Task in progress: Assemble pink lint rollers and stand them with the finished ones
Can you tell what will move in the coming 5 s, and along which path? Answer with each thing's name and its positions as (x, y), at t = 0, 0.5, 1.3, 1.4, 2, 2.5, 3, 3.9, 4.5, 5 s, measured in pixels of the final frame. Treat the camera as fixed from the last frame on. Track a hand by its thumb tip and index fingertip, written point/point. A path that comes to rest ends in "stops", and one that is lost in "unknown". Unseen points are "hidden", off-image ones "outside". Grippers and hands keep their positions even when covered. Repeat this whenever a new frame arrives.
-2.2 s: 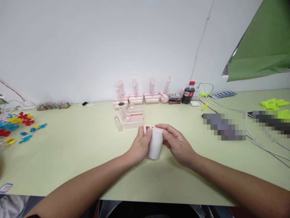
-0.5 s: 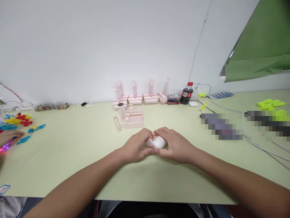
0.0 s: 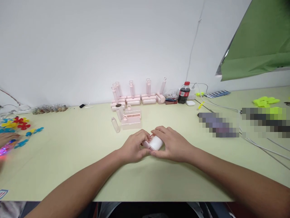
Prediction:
white lint roll: (155, 143) (156, 142) (155, 141) (156, 140) (153, 135) (156, 130) (165, 127) (161, 137) (159, 141) (169, 139)
pink roller frame: (147, 144) (147, 144) (148, 143) (148, 142) (145, 137) (151, 133) (158, 127) (154, 139) (152, 143) (159, 145)
clear roller handle: (116, 125) (116, 125) (116, 125) (116, 125) (116, 125) (116, 123) (116, 121) (142, 140) (140, 143) (151, 144)
left hand: (154, 152)/(149, 144) (154, 151)/(149, 145) (153, 149)/(150, 147) (153, 148)/(150, 145) (149, 141)/(148, 131) (125, 120)/(119, 112) (121, 121)/(116, 122) (146, 143)/(147, 138) (147, 146)/(148, 143) (157, 148)/(149, 142)
right hand: (151, 153)/(151, 138) (150, 152)/(152, 138) (150, 149)/(151, 136) (150, 147)/(151, 136) (152, 139)/(154, 136) (154, 138)/(156, 133) (159, 131)/(158, 126) (156, 141)/(151, 133) (153, 145)/(150, 135) (158, 148)/(147, 149)

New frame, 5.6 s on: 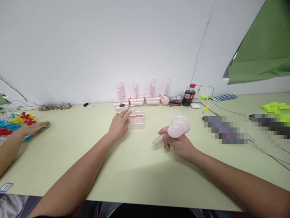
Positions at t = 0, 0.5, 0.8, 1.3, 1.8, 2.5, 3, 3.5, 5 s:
white lint roll: (180, 121) (198, 130) (202, 134) (204, 136) (209, 144) (210, 146) (212, 152) (159, 118) (145, 122)
pink roller frame: (177, 130) (188, 134) (190, 138) (192, 140) (194, 147) (194, 149) (194, 153) (160, 127) (148, 127)
clear roller handle: (160, 139) (166, 133) (170, 138) (172, 142) (173, 145) (173, 146) (173, 148) (171, 144) (155, 139)
pink heart-shaped handle cap: (137, 125) (147, 134) (149, 140) (151, 145) (151, 147) (150, 146) (150, 147) (179, 159) (165, 156)
clear roller cover: (137, 125) (137, 125) (137, 125) (137, 125) (137, 125) (137, 125) (137, 125) (137, 126) (143, 126)
left hand: (128, 120)/(131, 113) (148, 131)/(144, 133) (153, 140)/(150, 143) (157, 145)/(151, 154) (155, 145)/(151, 156) (156, 144)/(151, 155) (155, 145)/(150, 155) (134, 129)/(134, 118) (147, 132)/(141, 120)
right hand: (163, 135)/(159, 136) (167, 134)/(163, 130) (165, 139)/(159, 135) (162, 143)/(158, 141) (163, 150)/(157, 147) (162, 150)/(156, 147) (163, 152)/(156, 149) (163, 134)/(166, 140) (157, 139)/(154, 145)

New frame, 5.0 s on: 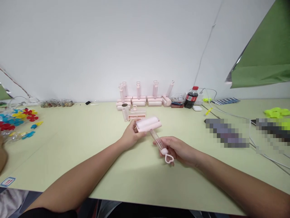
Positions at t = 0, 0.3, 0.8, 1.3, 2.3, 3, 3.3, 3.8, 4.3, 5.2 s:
white lint roll: (147, 122) (149, 117) (155, 108) stops
pink roller frame: (150, 127) (151, 121) (156, 109) (155, 103) stops
clear roller handle: (157, 140) (159, 128) (161, 112) (158, 94) stops
pink heart-shaped handle cap: (168, 157) (168, 138) (163, 103) (160, 86) stops
clear roller cover: (145, 126) (146, 120) (155, 110) (155, 108) stops
white lint roll: (126, 110) (126, 110) (126, 110) (126, 110) (126, 109) (149, 121) (158, 129) (157, 134) (155, 135) (154, 145)
round pink end cap: hidden hidden hidden (134, 121) (134, 121) hidden hidden hidden (142, 129) (150, 134)
left hand: (148, 133)/(143, 121) (143, 124)/(138, 117) (147, 129)/(145, 127) (149, 132)/(147, 129) (148, 134)/(149, 133) (148, 132)/(146, 125) (149, 136)/(147, 131) (147, 136)/(150, 133) (148, 129)/(148, 127) (152, 140)/(153, 128)
right hand: (158, 140)/(156, 146) (163, 137)/(160, 139) (161, 112)/(159, 115) (158, 101)/(159, 103) (129, 107)/(127, 108) (155, 115)/(155, 117) (164, 125)/(164, 125) (161, 131)/(159, 125) (156, 136)/(155, 124) (152, 143)/(148, 134)

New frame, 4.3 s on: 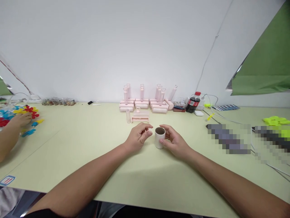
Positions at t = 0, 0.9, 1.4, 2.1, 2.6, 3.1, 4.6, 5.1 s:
white lint roll: (159, 138) (159, 147) (161, 143) (163, 138) (163, 131) stops
round pink end cap: (146, 131) (155, 136) (159, 130) (167, 127) hidden hidden hidden hidden
round pink end cap: (143, 123) (143, 123) (143, 123) (141, 132) (143, 130) (148, 130) (152, 129) (152, 130)
left hand: (152, 131)/(152, 129) (157, 143)/(157, 130) (152, 140)/(152, 124) (142, 134)/(143, 126) (148, 130)/(144, 130) (152, 135)/(148, 130) (139, 129)/(134, 121) (141, 133)/(137, 134)
right hand: (159, 139)/(159, 127) (156, 146)/(152, 136) (159, 139)/(157, 130) (164, 131)/(166, 128) stops

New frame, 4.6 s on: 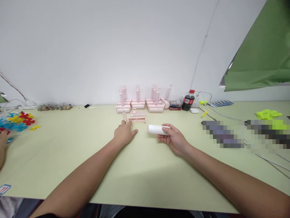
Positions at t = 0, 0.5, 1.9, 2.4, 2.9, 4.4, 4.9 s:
white lint roll: (159, 130) (159, 130) (155, 134) (153, 137) (153, 138) (155, 147) (155, 151)
pink roller frame: (137, 119) (137, 122) (143, 134) (143, 130) (146, 131) (152, 138) (151, 141)
round pink end cap: (149, 128) (149, 130) (147, 139) (146, 143) (147, 146) hidden hidden
left hand: (137, 129)/(131, 122) (139, 133)/(134, 135) (137, 125)/(135, 131) (142, 137)/(145, 126) (145, 132)/(146, 123) (155, 143)/(156, 125) (155, 144)/(160, 136)
right hand: (162, 128)/(163, 126) (162, 128)/(163, 126) (159, 130)/(161, 127) (158, 132)/(158, 130) (157, 131)/(156, 131) (158, 131)/(148, 137) (158, 132)/(144, 144)

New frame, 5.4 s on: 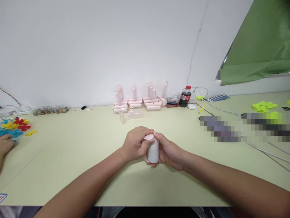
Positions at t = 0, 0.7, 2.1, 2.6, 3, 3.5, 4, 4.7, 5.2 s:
white lint roll: (153, 151) (150, 147) (164, 128) (163, 130) (159, 135) (164, 133) (179, 122) (193, 126) (192, 126)
pink roller frame: (148, 139) (144, 146) (157, 129) (156, 132) (153, 137) (155, 137) (171, 127) (183, 128) (182, 130)
clear roller handle: (122, 118) (122, 118) (146, 130) (145, 135) (143, 139) (146, 137) (161, 132) (166, 128) (167, 132)
pink heart-shaped handle cap: (131, 111) (131, 111) (131, 111) (131, 111) (131, 111) (131, 111) (138, 117) (150, 129) (152, 134)
left hand: (153, 139)/(156, 135) (139, 127)/(147, 129) (141, 134)/(147, 128) (141, 134)/(147, 133) (142, 136)/(146, 136) (144, 129)/(145, 129) (140, 112)/(138, 107) (152, 128)/(151, 130) (153, 132)/(149, 141)
right hand: (153, 132)/(144, 147) (145, 152)/(146, 149) (159, 129)/(158, 127) (157, 132)/(156, 126) (153, 136)/(154, 130) (164, 124)/(151, 130) (158, 126)/(159, 129) (162, 126)/(159, 126) (160, 131)/(156, 132)

